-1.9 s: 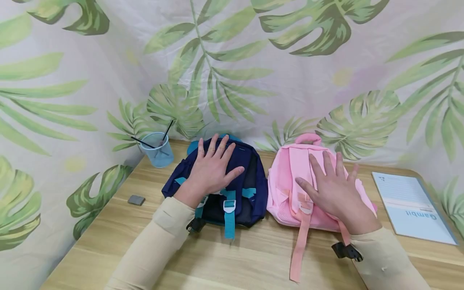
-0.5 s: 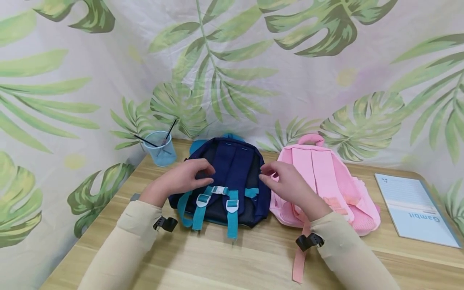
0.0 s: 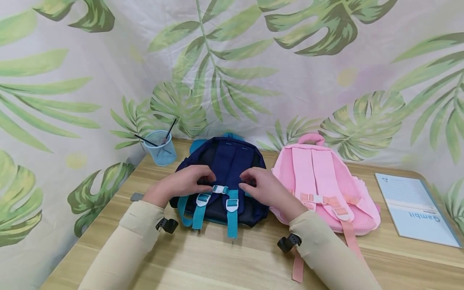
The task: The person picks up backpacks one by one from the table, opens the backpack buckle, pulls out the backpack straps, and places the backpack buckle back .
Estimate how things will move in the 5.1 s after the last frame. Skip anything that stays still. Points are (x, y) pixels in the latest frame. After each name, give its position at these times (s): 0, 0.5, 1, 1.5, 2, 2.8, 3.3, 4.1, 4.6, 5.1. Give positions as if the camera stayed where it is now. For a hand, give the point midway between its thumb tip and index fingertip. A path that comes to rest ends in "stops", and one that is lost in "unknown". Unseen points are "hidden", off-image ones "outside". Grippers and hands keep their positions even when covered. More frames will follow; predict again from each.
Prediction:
left hand: (206, 185) (209, 189) (208, 190) (209, 190) (210, 190) (209, 189) (209, 189) (209, 188) (204, 183) (200, 177)
right hand: (232, 181) (219, 187) (214, 191) (216, 191) (216, 190) (219, 184) (223, 188) (223, 191) (219, 186) (211, 185)

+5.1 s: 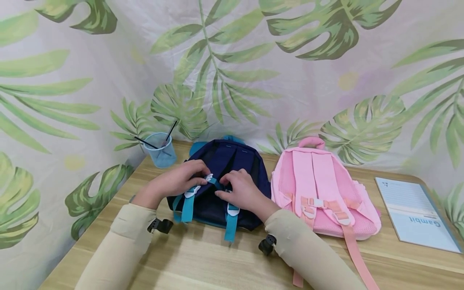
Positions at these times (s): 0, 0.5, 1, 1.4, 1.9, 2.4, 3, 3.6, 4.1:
right hand: (211, 187) (210, 188) (211, 182) (210, 175) (210, 175) (207, 177) stops

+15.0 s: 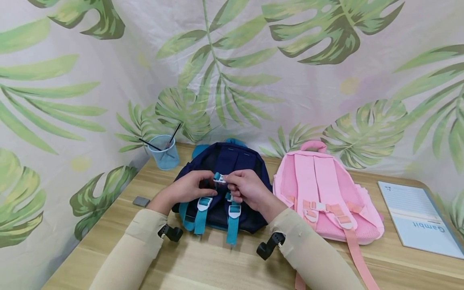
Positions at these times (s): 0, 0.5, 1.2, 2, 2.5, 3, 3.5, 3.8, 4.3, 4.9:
left hand: (208, 189) (208, 190) (209, 192) (212, 176) (210, 174) (210, 175) (211, 176) stops

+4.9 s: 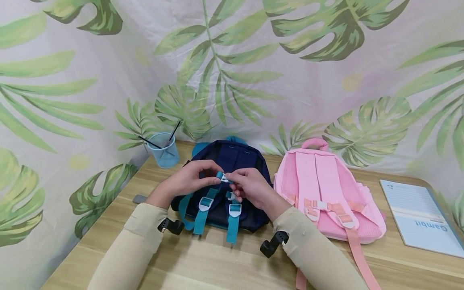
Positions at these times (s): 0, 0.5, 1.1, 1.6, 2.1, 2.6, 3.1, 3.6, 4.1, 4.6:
left hand: (213, 178) (211, 191) (211, 193) (213, 174) (215, 173) (216, 173) (218, 175) (218, 174) (216, 182) (212, 192)
right hand: (218, 178) (219, 178) (220, 176) (222, 176) (223, 178) (221, 181) (219, 179) (226, 172) stops

